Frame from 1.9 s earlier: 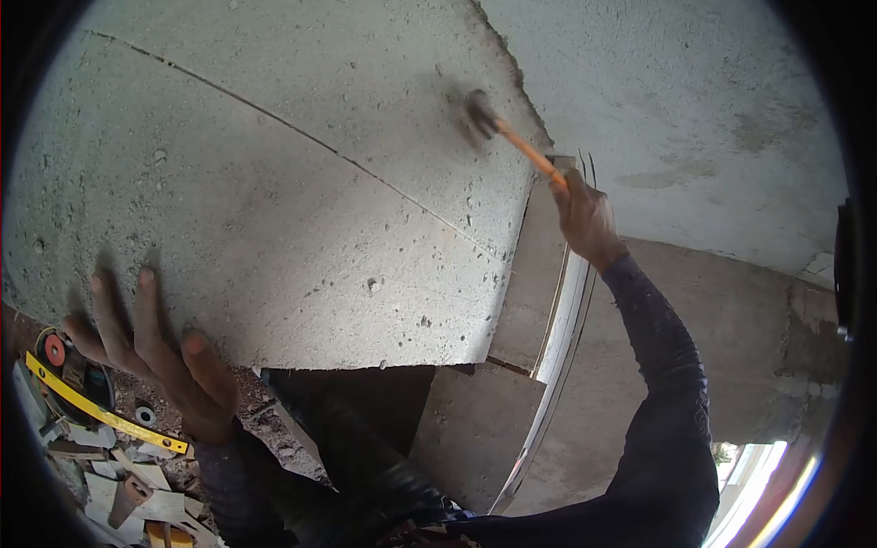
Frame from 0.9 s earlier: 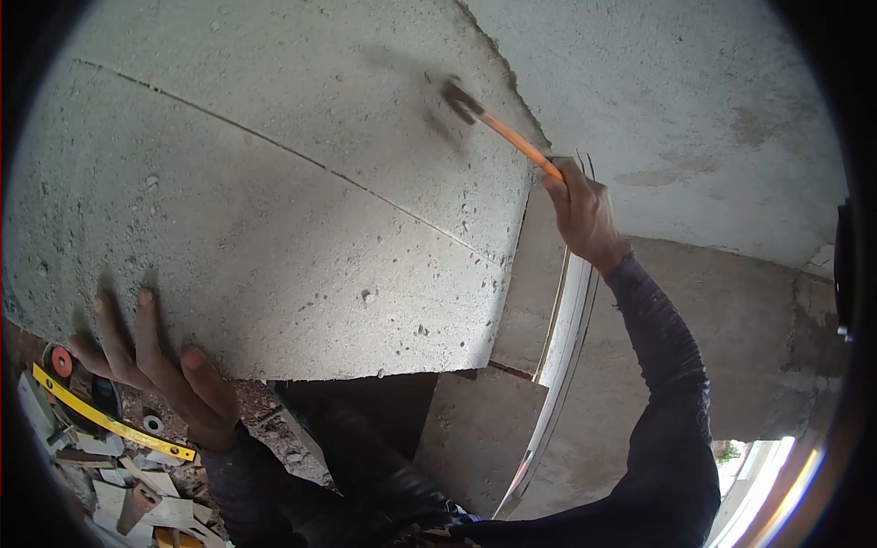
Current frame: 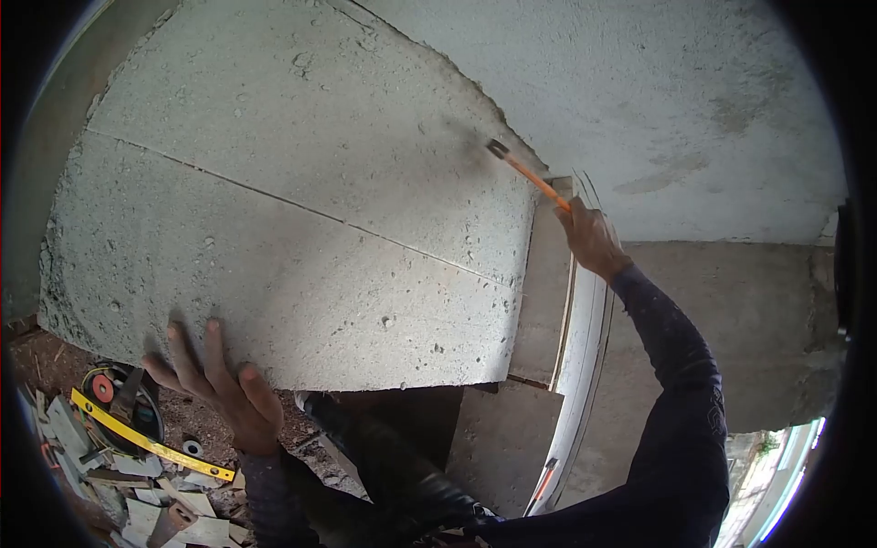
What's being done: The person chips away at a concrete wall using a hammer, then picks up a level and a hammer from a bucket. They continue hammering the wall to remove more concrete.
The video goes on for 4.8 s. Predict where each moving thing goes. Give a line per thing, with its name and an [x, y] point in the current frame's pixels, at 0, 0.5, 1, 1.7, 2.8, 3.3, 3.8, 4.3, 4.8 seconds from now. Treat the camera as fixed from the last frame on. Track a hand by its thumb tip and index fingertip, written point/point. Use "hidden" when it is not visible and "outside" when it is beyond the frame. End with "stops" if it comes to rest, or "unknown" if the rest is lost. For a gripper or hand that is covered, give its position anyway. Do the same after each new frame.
claw hammer with orange wooden handle: [534, 179] [539, 176] [530, 174] [493, 246] [545, 178] [543, 182] [438, 406] outside outside
left hand: [242, 374]/[206, 320] [245, 376]/[207, 320] [245, 376]/[208, 322] [253, 371]/[210, 317] [245, 374]/[209, 321] [253, 373]/[215, 321] [262, 525]/[168, 477] unknown
right hand: [556, 209]/[569, 209] [559, 210]/[565, 213] [550, 209]/[555, 207] [512, 223]/[521, 207] [557, 202]/[569, 204] [557, 204]/[567, 212] [492, 401]/[523, 453] outside [212, 547]/outside

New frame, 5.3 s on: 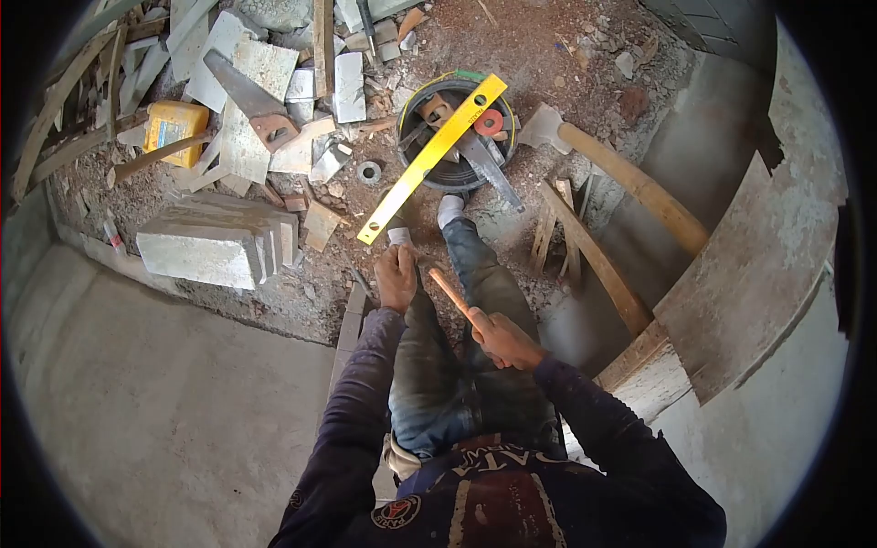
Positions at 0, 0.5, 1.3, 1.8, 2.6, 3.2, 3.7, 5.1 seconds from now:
claw hammer with orange wooden handle: [451, 295] [455, 191] [434, 171] [434, 171] [434, 171] hidden hidden hidden
steel claw hammer with black grip: [367, 25] [367, 25] [343, 51] [356, 92] [366, 139] [452, 430] [431, 468] [518, 518]
left hand: [405, 244]/[409, 258] [367, 112]/[360, 105] [340, 51]/[350, 53] [341, 100]/[356, 94] [366, 149]/[379, 153] [439, 397]/[431, 397] [471, 448]/[445, 448] [651, 532]/[645, 545]
right hand: [473, 309]/[484, 341] [459, 210]/[453, 230] [432, 215]/[424, 231] [392, 139]/[399, 132] [418, 201]/[416, 189] [446, 419]/[462, 408] [422, 475]/[441, 466] [537, 510]/[536, 509]

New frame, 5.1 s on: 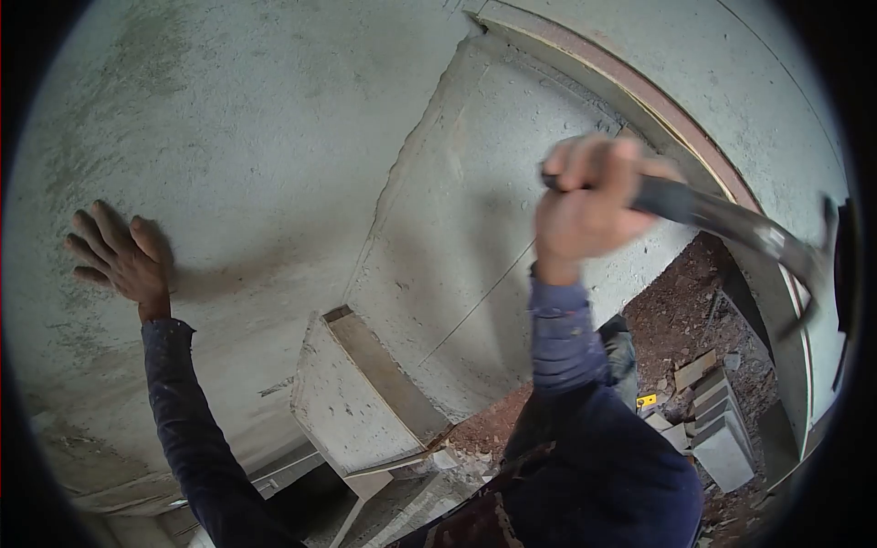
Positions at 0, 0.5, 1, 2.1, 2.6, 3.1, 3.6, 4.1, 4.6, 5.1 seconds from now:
steel claw hammer with black grip: [713, 215] [668, 173] [561, 177] [497, 185] [450, 196] [420, 182] [419, 184] [416, 184] [417, 180] [426, 174]
right hand: [627, 149]/[629, 165] [605, 161]/[612, 173] [509, 219]/[523, 216] [469, 236]/[480, 234] [448, 232]/[452, 225] [403, 216]/[410, 207] [410, 207]/[420, 209] [414, 204]/[424, 208] [403, 206]/[413, 202] [407, 207]/[417, 202]

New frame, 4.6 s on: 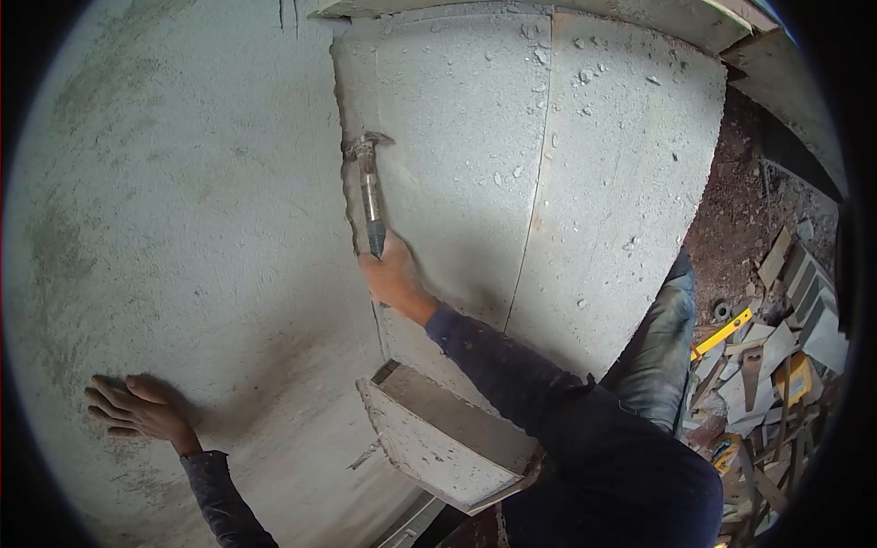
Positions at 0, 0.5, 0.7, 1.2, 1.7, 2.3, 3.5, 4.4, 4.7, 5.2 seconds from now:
steel claw hammer with black grip: [373, 212] [377, 202] [466, 153] [524, 159] [392, 156] [397, 197] [424, 137] [537, 157] [435, 173] [427, 166]
right hand: [371, 248]/[383, 237] [373, 248]/[385, 235] [393, 209]/[405, 202] [408, 184]/[415, 184] [387, 200]/[401, 187] [409, 241]/[419, 230] [390, 193]/[405, 190] [410, 195]/[425, 179] [429, 248]/[439, 233] [415, 232]/[422, 220]

